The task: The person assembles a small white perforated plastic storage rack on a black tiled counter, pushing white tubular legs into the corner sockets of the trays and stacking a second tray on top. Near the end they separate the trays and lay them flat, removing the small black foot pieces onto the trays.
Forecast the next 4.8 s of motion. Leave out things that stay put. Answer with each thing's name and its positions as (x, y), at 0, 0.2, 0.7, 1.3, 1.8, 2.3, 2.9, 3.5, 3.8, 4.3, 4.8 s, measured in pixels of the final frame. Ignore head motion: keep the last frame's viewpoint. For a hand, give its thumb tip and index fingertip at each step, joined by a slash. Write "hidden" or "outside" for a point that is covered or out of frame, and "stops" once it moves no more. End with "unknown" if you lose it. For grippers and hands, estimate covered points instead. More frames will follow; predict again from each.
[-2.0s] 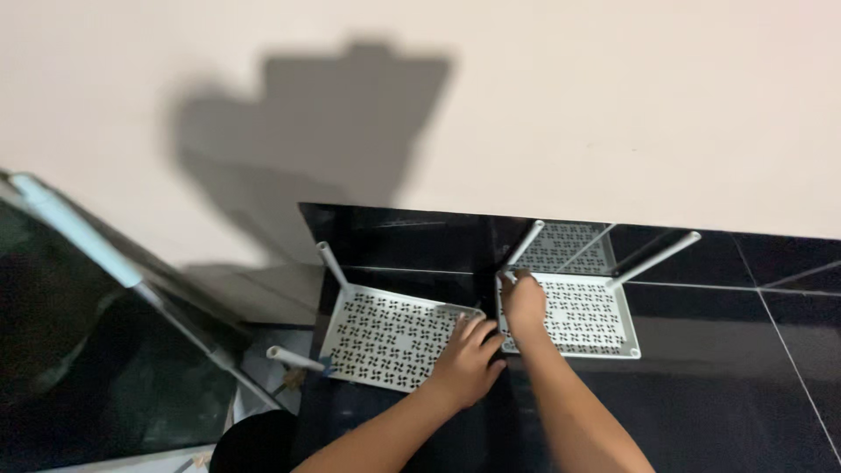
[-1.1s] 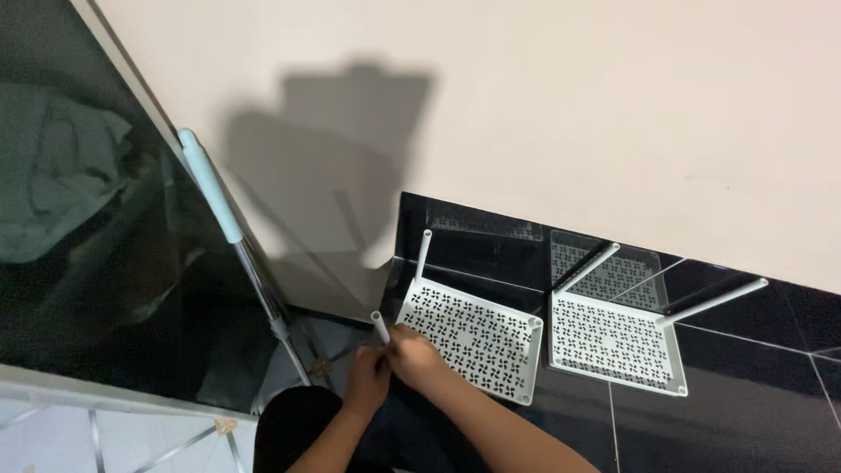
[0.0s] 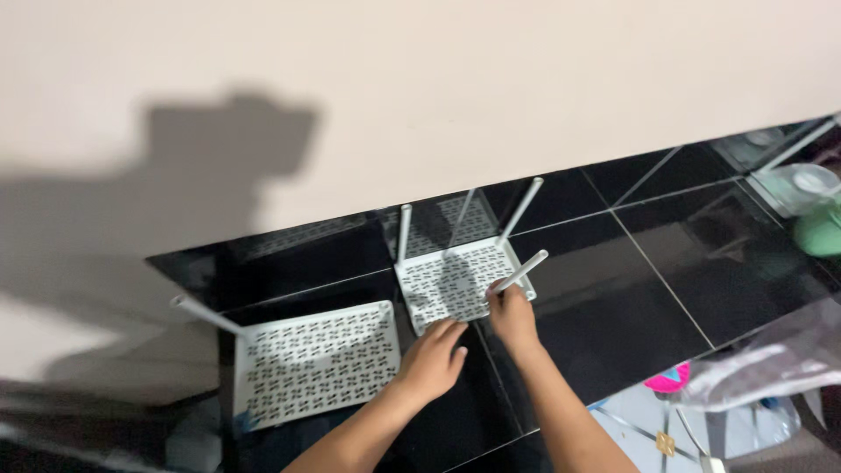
white perforated tray with blue corner: (319, 364) (319, 364) (319, 364) (319, 364) (319, 364) (323, 363) (329, 360) (339, 359) (342, 359) (332, 362) (325, 365)
white tubular leg: (520, 272) (560, 265) (569, 265) (559, 264) stops
white tubular leg: (208, 315) (208, 315) (208, 315) (208, 315) (208, 315) (208, 315) (215, 316) (233, 317) (228, 338) (349, 270) (452, 292)
left hand: (463, 350)/(462, 325) (503, 348)/(502, 316) (507, 360)/(507, 319) (512, 364)/(516, 321) (427, 338)/(429, 335) (247, 336)/(225, 321) (242, 323)/(247, 320) (262, 328)/(260, 328) (265, 330)/(263, 330) (262, 336)/(244, 320) (424, 354)/(421, 332)
right hand: (490, 291)/(494, 288) (529, 286)/(531, 281) (533, 294)/(534, 290) (529, 297)/(533, 295) (520, 312)/(536, 307) (370, 311)/(363, 301) (248, 328)/(254, 320) (254, 331)/(260, 324) (252, 334)/(253, 323) (339, 298)/(344, 286) (432, 310)/(437, 308)

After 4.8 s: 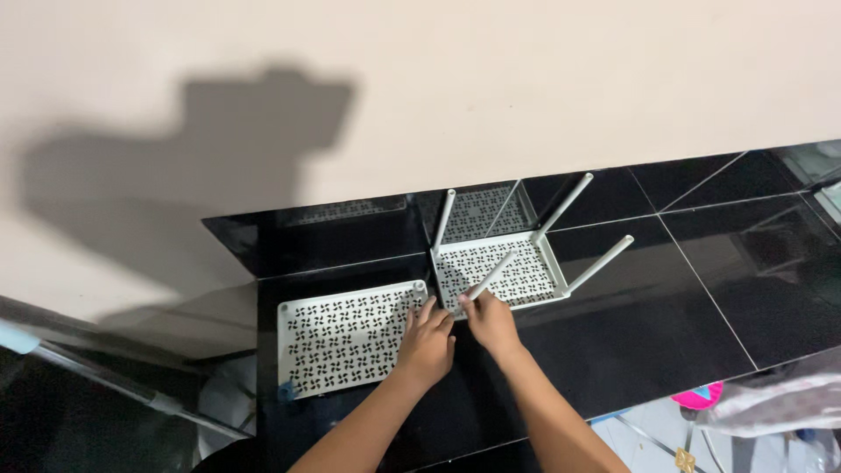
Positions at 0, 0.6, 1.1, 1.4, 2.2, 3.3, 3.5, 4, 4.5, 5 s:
white perforated tray with blue corner: (353, 338) (353, 338) (353, 338) (353, 338) (363, 337) (359, 336) (361, 338) (360, 338) (363, 361) (364, 365)
white tubular leg: (488, 280) (471, 287) (461, 295) stops
black caster wheel: hidden hidden hidden hidden hidden (443, 323) (443, 323) (443, 323) (434, 312) (426, 311)
left hand: (451, 339)/(450, 317) (445, 347)/(444, 318) (447, 347)/(448, 316) (432, 339)/(436, 324) (286, 394)/(277, 370) (279, 346)/(262, 324) (290, 355)/(264, 324) (287, 350)/(268, 317) (292, 344)/(288, 340) (307, 350)/(283, 334)
right hand: (462, 297)/(467, 295) (449, 305)/(455, 304) (447, 311)/(453, 308) (448, 309)/(455, 307) (445, 374)/(449, 338) (442, 327)/(446, 310) (437, 333)/(447, 311) (435, 325)/(448, 310) (422, 316)/(432, 305) (418, 315)/(427, 304)

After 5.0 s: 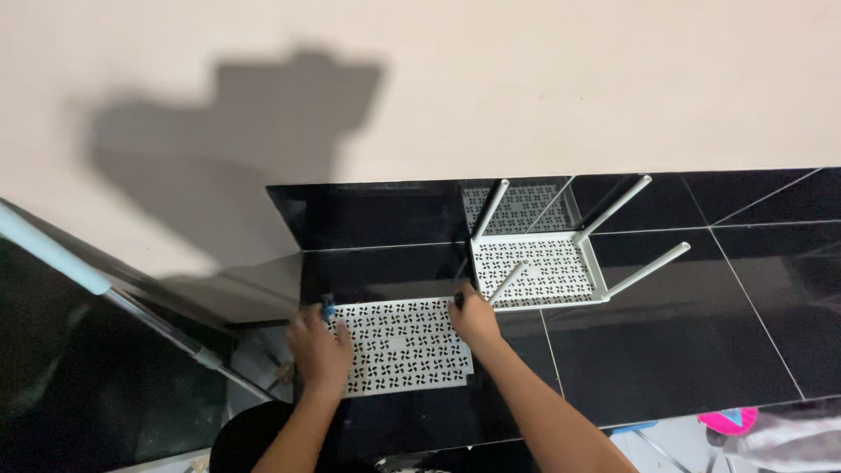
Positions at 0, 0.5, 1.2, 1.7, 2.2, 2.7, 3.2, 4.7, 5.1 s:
white tubular leg: (507, 281) (507, 281) (507, 281) (507, 281) (507, 281) (505, 285) (516, 280) (550, 237) (550, 237)
black caster wheel: (460, 300) (457, 303) (457, 302) (458, 293) (519, 328) hidden hidden (528, 280) (532, 286)
left hand: (343, 324)/(322, 306) (456, 337)/(448, 298) (457, 340)/(446, 298) (458, 338)/(450, 300) (462, 315)/(456, 293) (484, 309)/(481, 300) (483, 310)/(481, 304) (506, 297)/(501, 289) (546, 291)/(545, 282)
right hand: (451, 303)/(460, 293) (452, 306)/(461, 297) (452, 309)/(462, 297) (451, 298)/(456, 288) (509, 330)/(505, 327) (486, 301)/(489, 297) (490, 299)/(492, 298) (524, 286)/(527, 281) (578, 295)/(579, 293)

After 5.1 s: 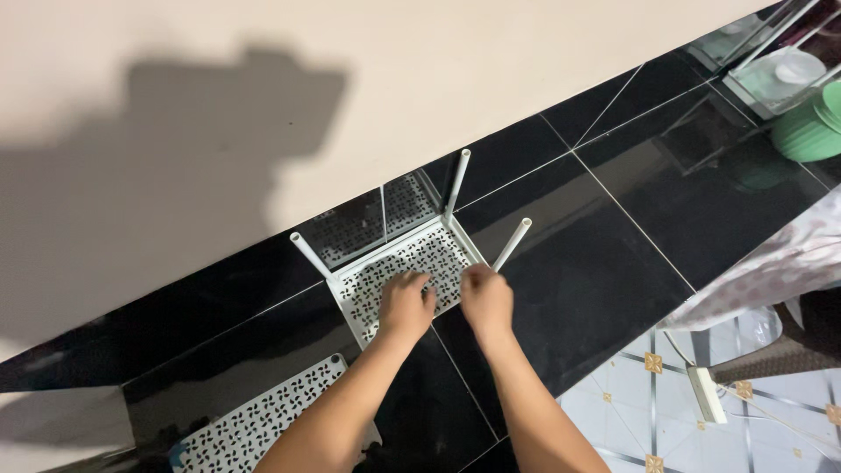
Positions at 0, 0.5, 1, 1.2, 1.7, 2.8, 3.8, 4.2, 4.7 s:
white tubular leg: (511, 247) (516, 247) (600, 236) (514, 224) (404, 265) (398, 261) stops
white tubular leg: (311, 256) (311, 256) (311, 256) (311, 256) (311, 256) (327, 249) (371, 216) (417, 274) (398, 270)
left hand: (434, 288)/(430, 277) (487, 286)/(489, 263) (486, 291)/(497, 272) (475, 300)/(482, 281) (366, 317)/(369, 308) (340, 278)/(339, 265) (347, 282)/(347, 279) (373, 289)/(372, 278) (393, 301)/(395, 291)
right hand: (467, 278)/(468, 273) (496, 266)/(499, 262) (530, 241)/(538, 235) (478, 242)/(481, 238) (384, 267)/(383, 277) (335, 265)/(340, 257) (347, 243)/(356, 249) (396, 286)/(393, 292) (404, 266)/(418, 270)

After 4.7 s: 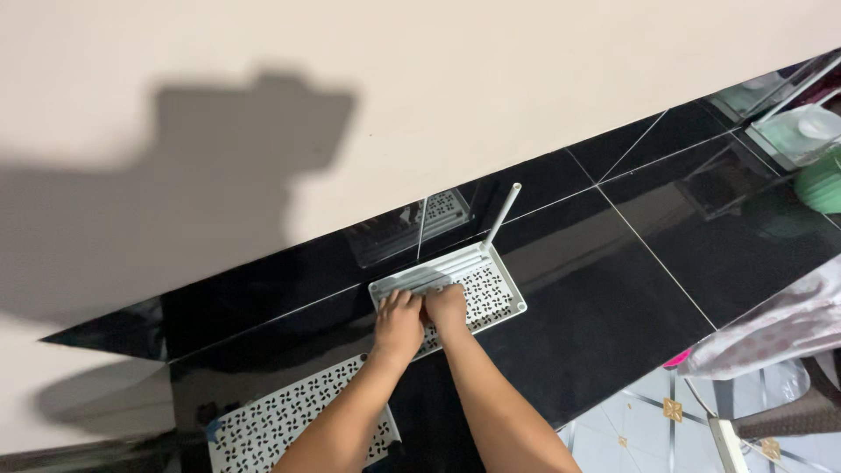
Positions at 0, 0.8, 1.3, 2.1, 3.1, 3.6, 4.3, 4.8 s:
white perforated tray with blue corner: (300, 424) (300, 424) (300, 424) (300, 424) (318, 425) (318, 424) (320, 423) (323, 418)
white tubular leg: (502, 215) (505, 219) (505, 213) (439, 289) (446, 285) stops
left hand: (418, 312)/(421, 303) (498, 304)/(489, 271) (502, 303)/(494, 268) (396, 329)/(398, 321) outside/(222, 462) (224, 407)/(202, 400) (205, 432)/(196, 412) outside
right hand: (430, 281)/(442, 286) (487, 241)/(489, 237) (487, 235)/(492, 232) (481, 286)/(476, 278) (406, 338)/(408, 328) (223, 396)/(201, 380) (225, 436)/(212, 428) outside

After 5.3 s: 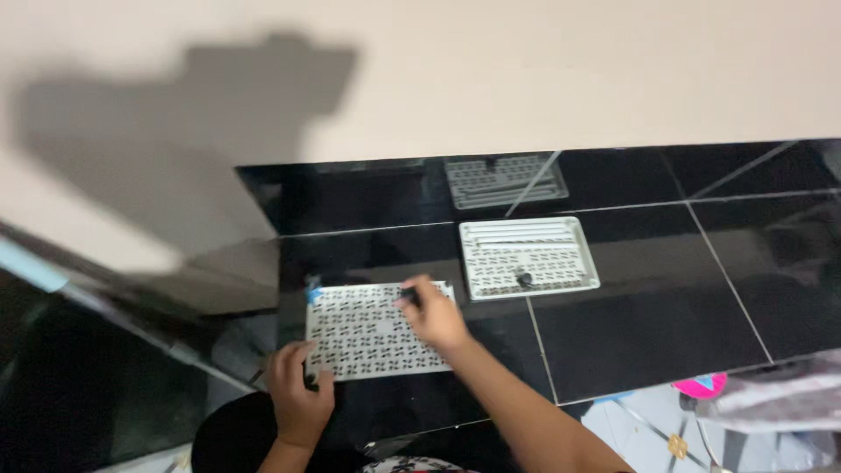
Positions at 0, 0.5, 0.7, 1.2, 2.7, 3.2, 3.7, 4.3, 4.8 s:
white perforated tray with blue corner: (382, 328) (382, 329) (382, 329) (382, 329) (382, 307) stops
black caster wheel: (410, 294) (542, 276) (533, 280) (526, 281) (501, 259) stops
black caster wheel: (460, 365) (460, 365) (460, 365) (460, 365) (451, 341) (449, 333) (525, 270) (510, 258) (511, 257)
left hand: (325, 366)/(312, 345) (483, 315)/(485, 308) (490, 310)/(491, 304) (439, 321)/(443, 305) (426, 334)/(439, 313) (426, 346)/(439, 322) (459, 315)/(465, 299) (437, 297)/(435, 273) (437, 296)/(435, 267)
right hand: (403, 304)/(408, 288) (535, 281)/(541, 269) (535, 281)/(532, 271) (521, 291)/(521, 274) (443, 347)/(448, 328) (441, 331)/(453, 327) (519, 278)/(526, 262) (515, 257)/(520, 249) (440, 265)/(441, 261)

